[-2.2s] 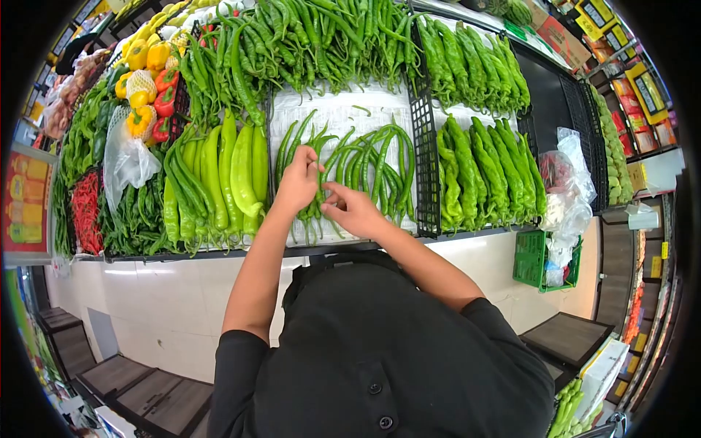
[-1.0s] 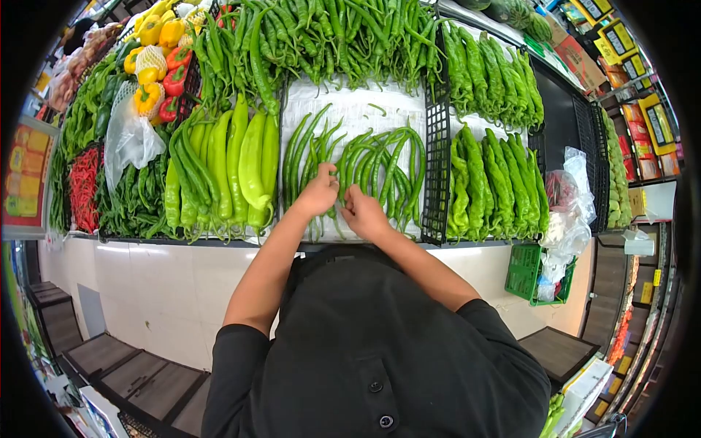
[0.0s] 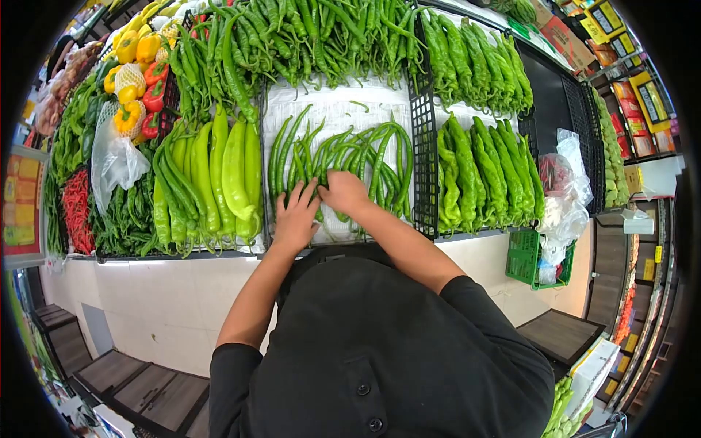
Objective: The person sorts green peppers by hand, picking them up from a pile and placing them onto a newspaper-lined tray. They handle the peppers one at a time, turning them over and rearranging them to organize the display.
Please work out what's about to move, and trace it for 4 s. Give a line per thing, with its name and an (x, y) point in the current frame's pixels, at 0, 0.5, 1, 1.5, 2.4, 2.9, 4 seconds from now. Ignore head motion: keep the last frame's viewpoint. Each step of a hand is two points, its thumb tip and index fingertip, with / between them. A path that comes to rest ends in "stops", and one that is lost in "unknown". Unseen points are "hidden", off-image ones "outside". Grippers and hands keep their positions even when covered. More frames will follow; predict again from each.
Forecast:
hooked dark green chili pepper: (164, 183) (164, 183) (164, 183) (164, 183) (164, 183) (164, 183) (122, 166)
left hand: (315, 227)/(319, 196) (314, 222)/(316, 191) (317, 224)/(318, 189) (320, 224)/(323, 188) (321, 225)/(328, 198) (301, 222)/(304, 199) (145, 206)/(127, 196)
right hand: (320, 188)/(332, 187) (315, 179)/(324, 182) (323, 196)/(332, 194) (339, 215)/(345, 201) (379, 199)/(381, 189) (392, 206)/(391, 194) (368, 227)/(362, 219)

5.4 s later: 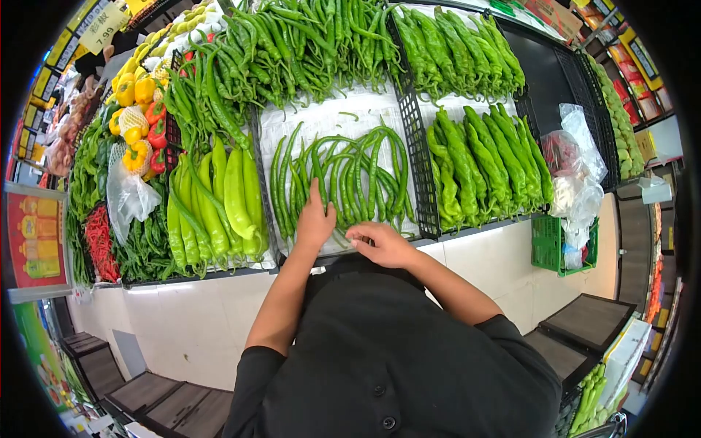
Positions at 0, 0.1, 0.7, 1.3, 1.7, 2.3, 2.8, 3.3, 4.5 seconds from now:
long green chili pepper: (181, 205) (181, 205) (181, 205) (181, 205) (177, 200) (263, 187) (301, 171) (302, 170) (307, 178)
long tapered green chili pepper: (210, 199) (210, 199) (210, 199) (210, 199) (210, 199) (210, 199) (210, 199) (210, 199) (271, 179)
left hand: (330, 205)/(313, 179) (335, 210)/(316, 182) (333, 218)/(314, 191) (284, 222)/(277, 208) (192, 210)/(181, 215) (266, 223)/(255, 216) (290, 230)/(283, 211) (293, 260)/(292, 245) (284, 225)/(282, 215)
right hand: (354, 245)/(350, 236) (354, 244)/(350, 236) (350, 244)/(345, 237) (353, 239)/(349, 233) (334, 239)/(330, 231) (301, 224)/(297, 214) (297, 181)/(313, 187) (303, 179)/(313, 170) (309, 215)/(306, 202)

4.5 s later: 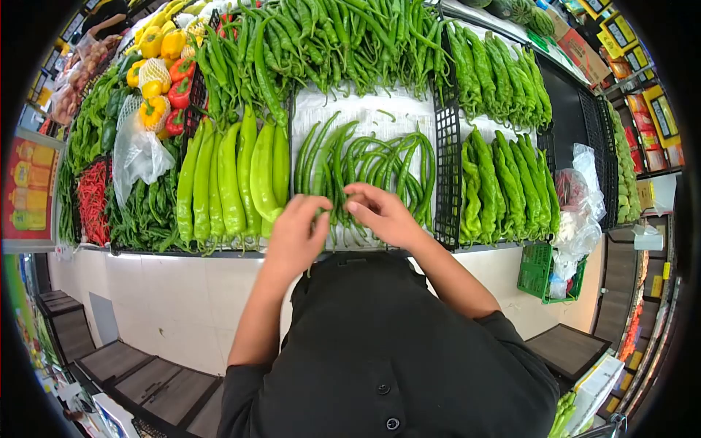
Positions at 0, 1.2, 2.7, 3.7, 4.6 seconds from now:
long tapered green chili pepper: (321, 164) (327, 178) (334, 179) hidden hidden
thick wrinkled green chili pepper: (264, 83) (264, 83) (246, 66) (308, 158) (303, 168)
left hand: (325, 215)/(325, 204) (320, 207)/(322, 189) (264, 87)/(240, 83) (268, 204)/(263, 178) (234, 234)/(224, 212)
right hand: (349, 208)/(345, 194) (354, 215)/(348, 205) (403, 220)/(395, 208) (302, 175)/(313, 176) (295, 187)/(304, 191)

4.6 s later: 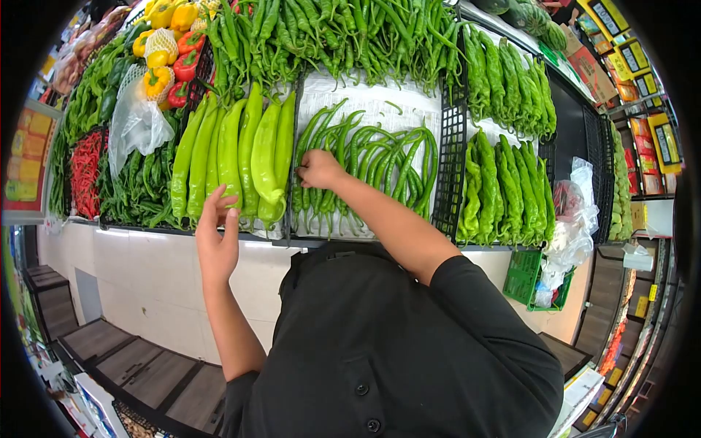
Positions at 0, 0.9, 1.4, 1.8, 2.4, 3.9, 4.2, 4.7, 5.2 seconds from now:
crooked green chili pepper: hidden hidden hidden (225, 10) (346, 74) (316, 153) stops
long pointed green chili pepper: hidden hidden hidden (234, 5) (355, 55) (153, 166) (163, 161) (189, 145) (311, 148)
left hand: (231, 212)/(222, 188) (264, 32)/(252, 24) (276, 23)/(249, 16) (227, 29)/(225, 26) (339, 177)/(325, 135) (181, 208)/(183, 204) (185, 204)/(188, 198) (208, 194)/(211, 189) (311, 200)/(305, 187)
right hand: (296, 170)/(304, 175) (392, 206)/(388, 193) (415, 216)/(413, 205) (400, 199)/(396, 188) (320, 167)/(318, 125) (300, 182)/(314, 182) (302, 174)/(316, 174) (303, 182)/(322, 169) (332, 180)/(329, 169)

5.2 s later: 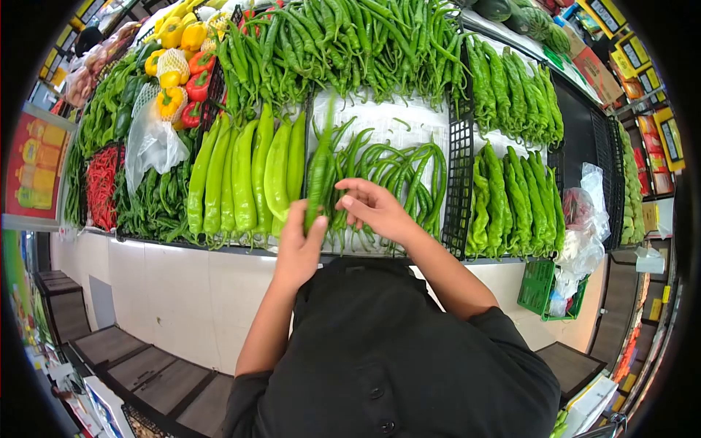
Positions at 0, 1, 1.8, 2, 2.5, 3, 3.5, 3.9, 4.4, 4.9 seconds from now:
long pointed green chili pepper: (320, 170) (335, 172) (340, 169) stops
large straight green chili pepper: hidden hidden hidden hidden hidden (289, 27) (292, 18) (232, 19) (205, 34) (210, 66)
long curved dark green chili pepper: hidden hidden hidden hidden hidden hidden (288, 15) (229, 17) (201, 30) (195, 58)
left hand: (321, 219)/(315, 207) (268, 250)/(262, 230) (265, 181)/(265, 164) (286, 80)/(287, 71) (301, 46)/(278, 41) (309, 49)/(280, 34) (286, 15)/(279, 14) (222, 19)/(235, 5) (184, 60)/(194, 30) (217, 152)/(199, 95)
right hand: (341, 200)/(338, 189) (329, 186)/(340, 173) (364, 214)/(366, 192) (390, 224)/(389, 202) (426, 242)/(426, 226) (423, 226)/(422, 211) (423, 234)/(422, 218) (411, 230)/(409, 215) (401, 234)/(398, 218) (361, 207)/(354, 190)

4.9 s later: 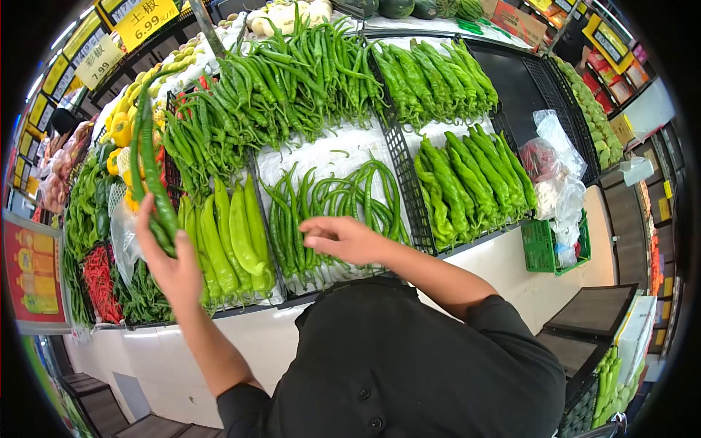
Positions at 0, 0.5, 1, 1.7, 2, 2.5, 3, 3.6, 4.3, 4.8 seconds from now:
large straight green chili pepper: (151, 170) (281, 205) (304, 203) (302, 211) stops
long curved dark green chili pepper: (137, 170) (235, 208) (179, 237) (202, 237) (221, 224) (329, 204) (334, 201) (334, 200) (333, 195) (333, 195)
left hand: (176, 235)/(149, 196) (261, 265)/(246, 243) (225, 275)/(210, 258) (239, 273)/(224, 255) (251, 270)/(244, 250) (342, 258)/(341, 234) (333, 265)/(338, 249) (322, 269)/(325, 257) (216, 128)/(217, 120) (235, 122)/(223, 105)
right hand: (309, 243)/(302, 230) (278, 235)/(290, 233) (303, 237)/(317, 234) (303, 239)/(315, 230) (305, 238)/(316, 229) (329, 224)/(335, 226) (338, 225)/(344, 223) (335, 222)/(341, 219) (368, 237)/(365, 220) (370, 241)/(366, 224)

